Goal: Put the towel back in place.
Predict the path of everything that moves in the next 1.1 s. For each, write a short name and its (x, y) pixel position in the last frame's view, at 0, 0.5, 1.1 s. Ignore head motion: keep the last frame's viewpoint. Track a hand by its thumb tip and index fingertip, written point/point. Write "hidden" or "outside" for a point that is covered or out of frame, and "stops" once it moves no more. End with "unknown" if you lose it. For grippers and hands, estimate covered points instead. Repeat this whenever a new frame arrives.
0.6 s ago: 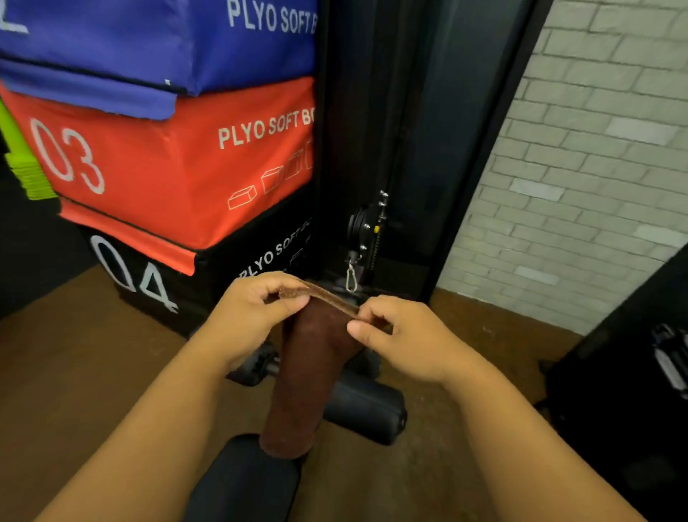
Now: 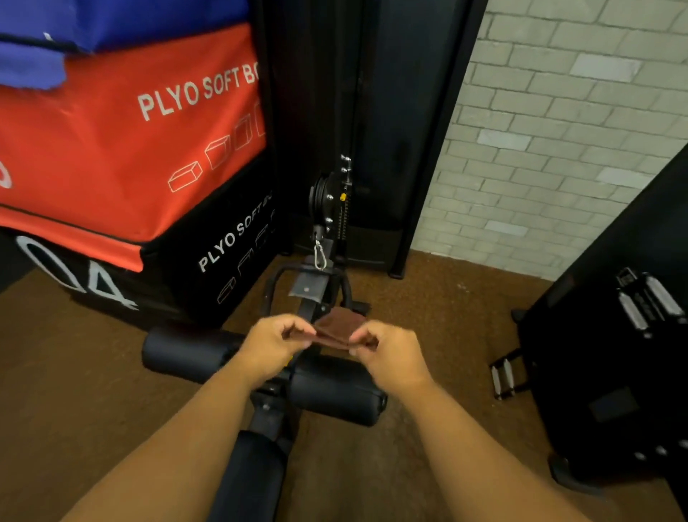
brown towel: (337, 328) (334, 385) (334, 365)
left hand: (305, 346)/(314, 337) (309, 415)/(319, 411) (322, 365)/(326, 330)
right hand: (351, 351)/(347, 341) (352, 428)/(354, 422) (348, 372)/(345, 351)

